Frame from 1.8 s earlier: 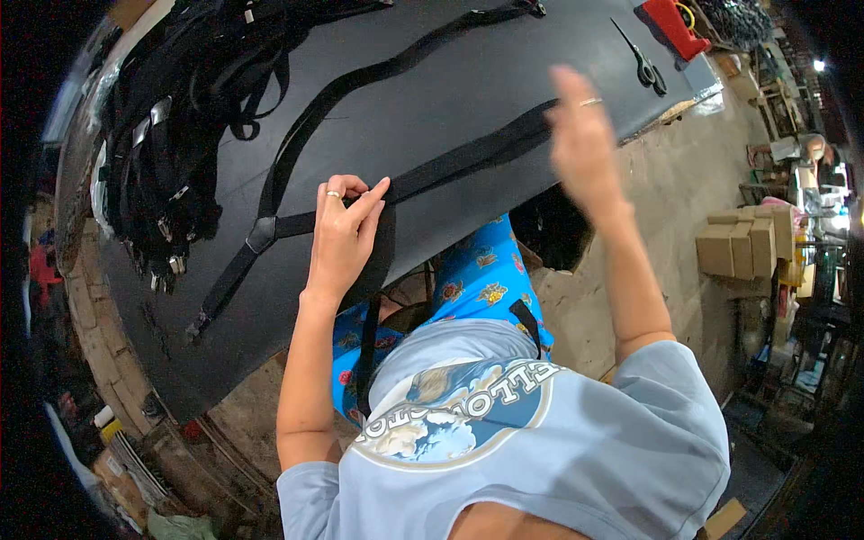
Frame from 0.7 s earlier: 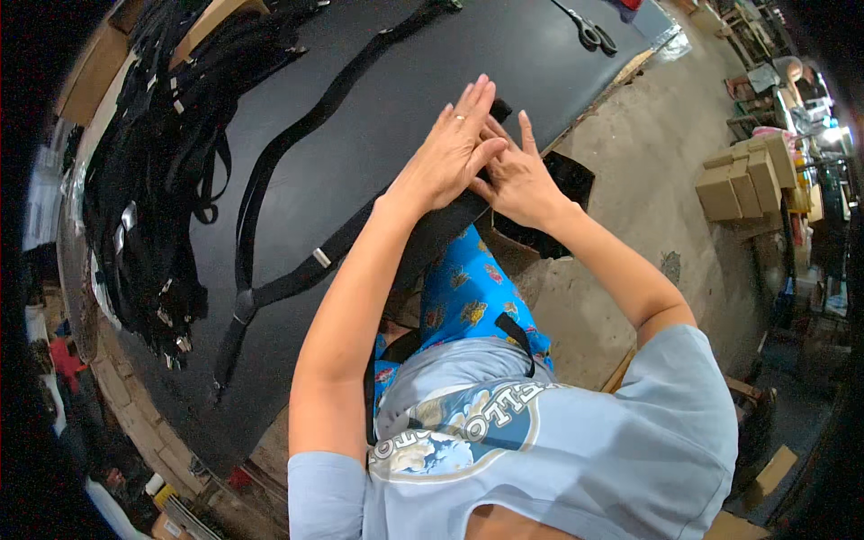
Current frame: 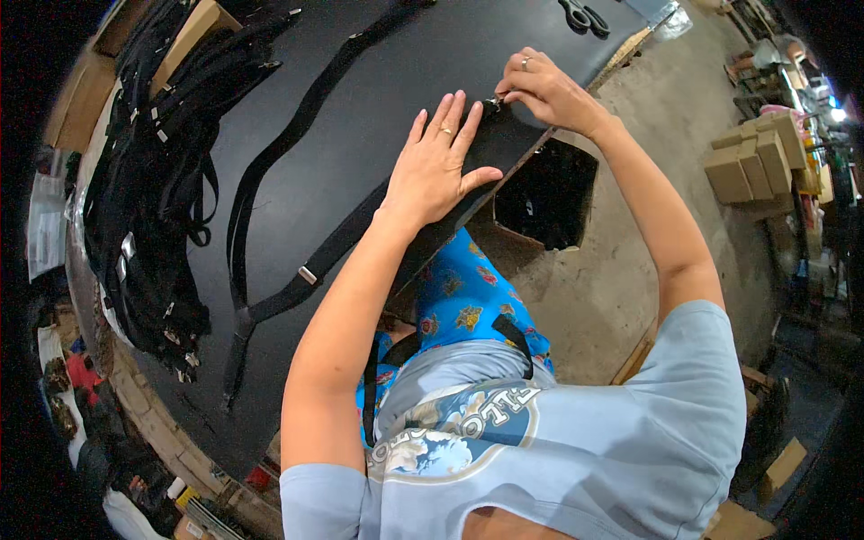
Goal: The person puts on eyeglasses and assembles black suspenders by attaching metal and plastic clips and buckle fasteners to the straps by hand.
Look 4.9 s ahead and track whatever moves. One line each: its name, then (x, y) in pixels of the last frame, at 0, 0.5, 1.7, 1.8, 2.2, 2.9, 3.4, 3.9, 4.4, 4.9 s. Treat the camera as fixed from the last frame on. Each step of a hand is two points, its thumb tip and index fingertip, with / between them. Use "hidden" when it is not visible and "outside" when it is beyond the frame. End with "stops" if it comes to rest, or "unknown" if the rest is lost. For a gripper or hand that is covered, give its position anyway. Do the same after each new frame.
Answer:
black Y-shaped suspenders: (359, 221) (360, 223) (343, 245) (308, 122) (317, 123) (327, 128) (329, 132) (326, 139) (290, 203) (304, 163)
left hand: (499, 175)/(474, 103) (503, 175)/(481, 106) (495, 158)/(478, 100) (452, 111)/(432, 63) (369, 60)/(366, 53) (402, 70)/(389, 57) (411, 78)/(396, 60) (406, 76)/(394, 60) (389, 83)/(366, 75) (295, 187)/(287, 179)
right hand: (512, 94)/(508, 87) (497, 131)/(487, 106) (519, 113)/(504, 95) (514, 114)/(496, 89) (422, 40)/(400, 21) (402, 50)/(409, 56) (406, 50)/(410, 62) (413, 54)/(401, 39) (432, 33)/(411, 22) (435, 8)/(425, 3)

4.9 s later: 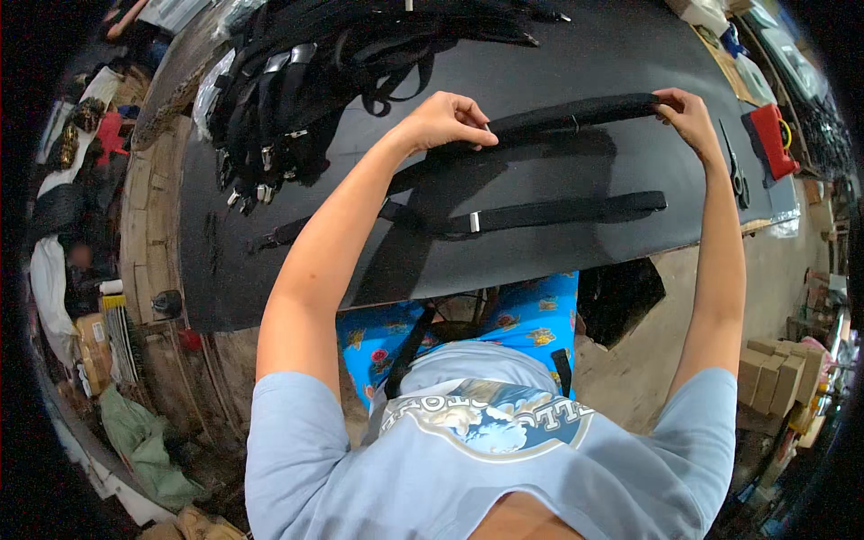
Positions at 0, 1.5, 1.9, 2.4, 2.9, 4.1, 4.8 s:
black Y-shaped suspenders: (499, 130) (495, 128) (492, 134) (483, 146) (480, 148) (483, 156) (488, 153)
left hand: (492, 141)/(483, 129) (481, 133)/(479, 129) (480, 140)/(477, 131) (485, 132)/(486, 132) (491, 155)/(475, 134) (484, 148)/(471, 140) (474, 154)/(474, 141)
right hand: (659, 105)/(654, 95) (653, 109)/(638, 104) (558, 99)/(546, 81) (495, 132)/(499, 129) (491, 130)/(496, 133) (486, 139)/(494, 138) (568, 117)/(528, 125)

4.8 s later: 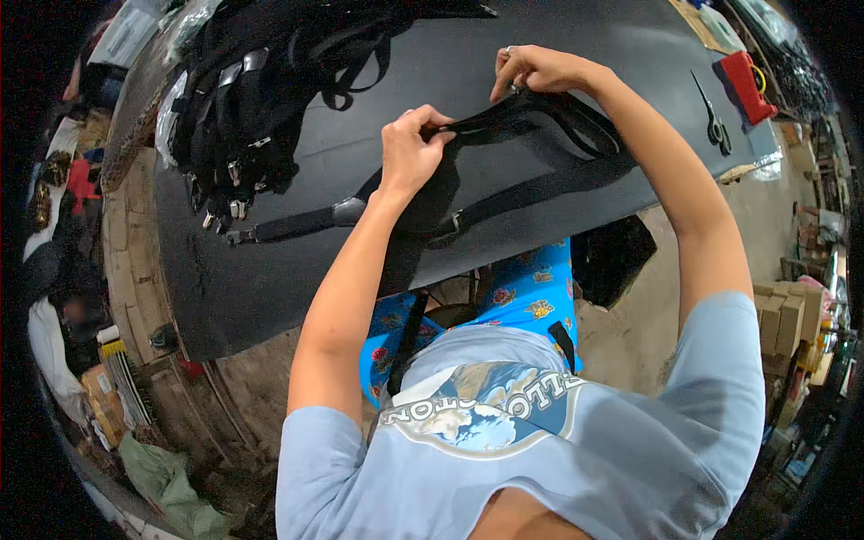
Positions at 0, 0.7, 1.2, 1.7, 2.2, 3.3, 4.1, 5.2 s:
black Y-shaped suspenders: (462, 130) (442, 119) (461, 123) (486, 113) (494, 111) (437, 139) (463, 129) (455, 137)
left hand: (448, 132)/(446, 120) (420, 131)/(418, 119) (445, 130)/(445, 113) (472, 115)/(451, 106) (475, 115)/(480, 99) (606, 134)/(602, 93) (600, 135)/(604, 91) (616, 136)/(613, 88)
right hand: (540, 83)/(499, 96) (626, 81)/(621, 85) (618, 95)/(621, 95) (614, 88)/(616, 67) (516, 129)/(547, 83) (616, 99)/(604, 81) (632, 98)/(628, 89) (634, 113)/(622, 97)

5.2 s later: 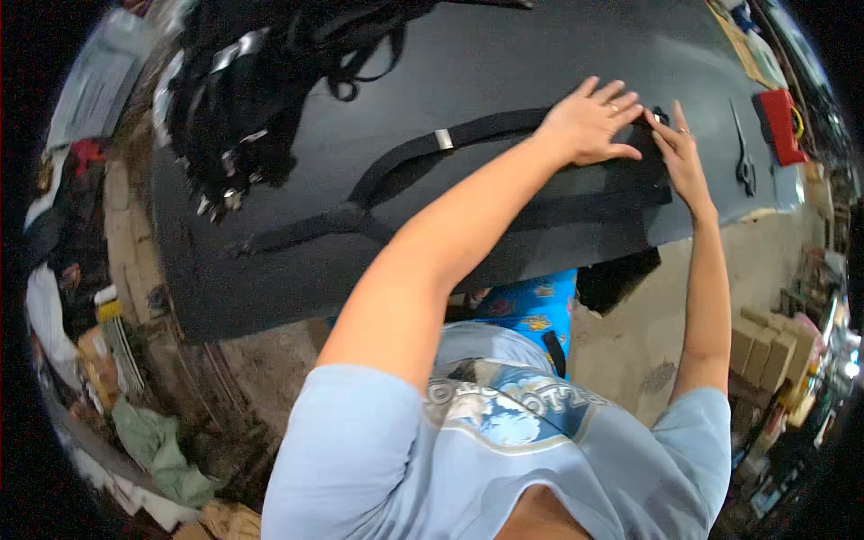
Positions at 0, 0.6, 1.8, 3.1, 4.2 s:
black Y-shaped suspenders: (459, 135) (420, 140) (786, 388) (723, 295) (587, 259)
left hand: (632, 156)/(635, 102) (357, 224)/(339, 178) unknown
right hand: (654, 130)/(643, 111) (542, 202)/(551, 106) unknown

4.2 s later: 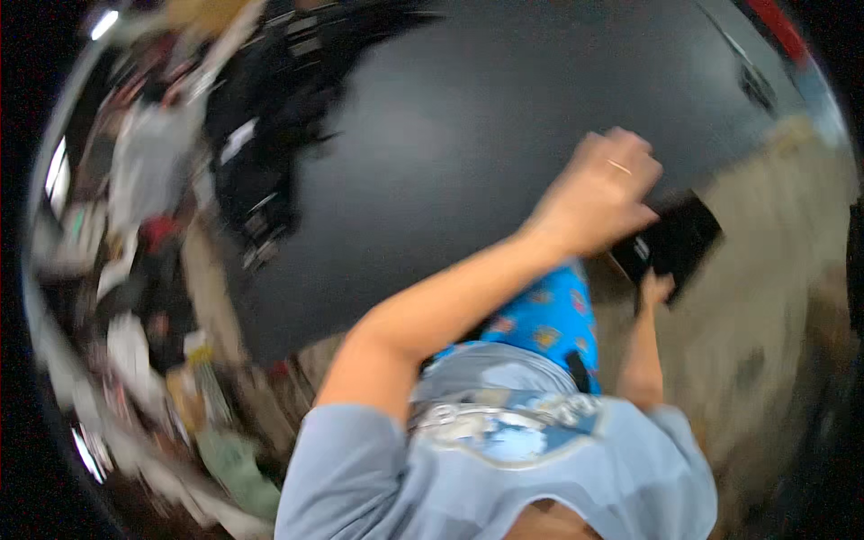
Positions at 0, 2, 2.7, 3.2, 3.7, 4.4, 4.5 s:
black Y-shaped suspenders: hidden (203, 59) (388, 36) (422, 191) (376, 234) (370, 212) (370, 212)

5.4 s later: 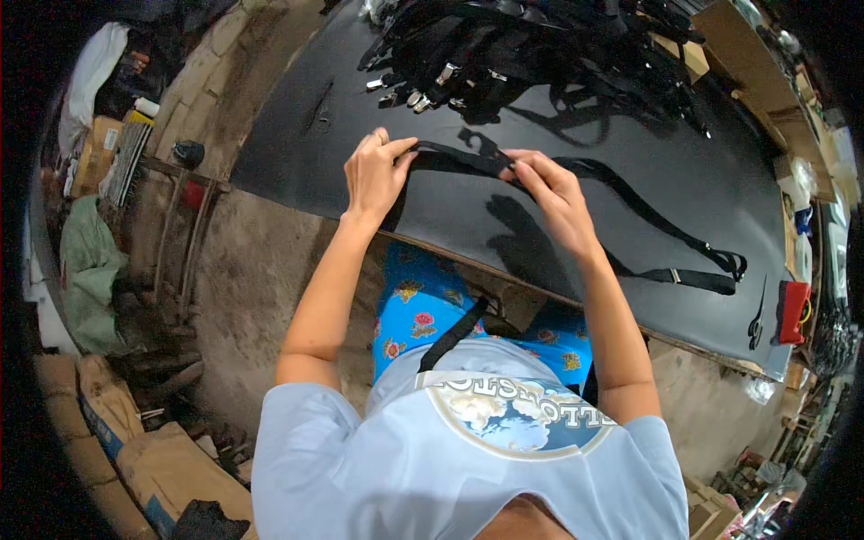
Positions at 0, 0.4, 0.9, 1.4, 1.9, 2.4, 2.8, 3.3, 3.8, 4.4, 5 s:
black Y-shaped suspenders: (547, 173) (530, 176) (555, 165) (555, 179) (548, 173) (561, 178) (561, 173) (559, 174) (568, 181) (557, 209) (562, 224)
small black plastic hanger hook: (489, 150) (468, 152) (535, 151) (563, 148) (535, 139) (547, 155) (544, 143) (533, 132) (553, 151) (558, 153) (579, 179)
left hand: (416, 158)/(413, 138) (432, 126)/(430, 111) (515, 99)/(512, 76) (540, 126)/(543, 97) (532, 145)/(547, 124) (540, 158)/(556, 141) (533, 167)/(544, 150) (535, 160)/(545, 154) (546, 185)/(552, 160) (554, 187)/(552, 166) (562, 200)/(554, 191)
right hand: (517, 167)/(504, 163) (495, 166)/(481, 157) (559, 163)/(538, 190) (582, 165)/(567, 194) (568, 153)/(548, 164) (561, 188)/(565, 175) (557, 189)/(565, 170) (546, 211)/(543, 194) (562, 190)/(560, 170) (576, 140)/(571, 146) (599, 177)/(588, 181)

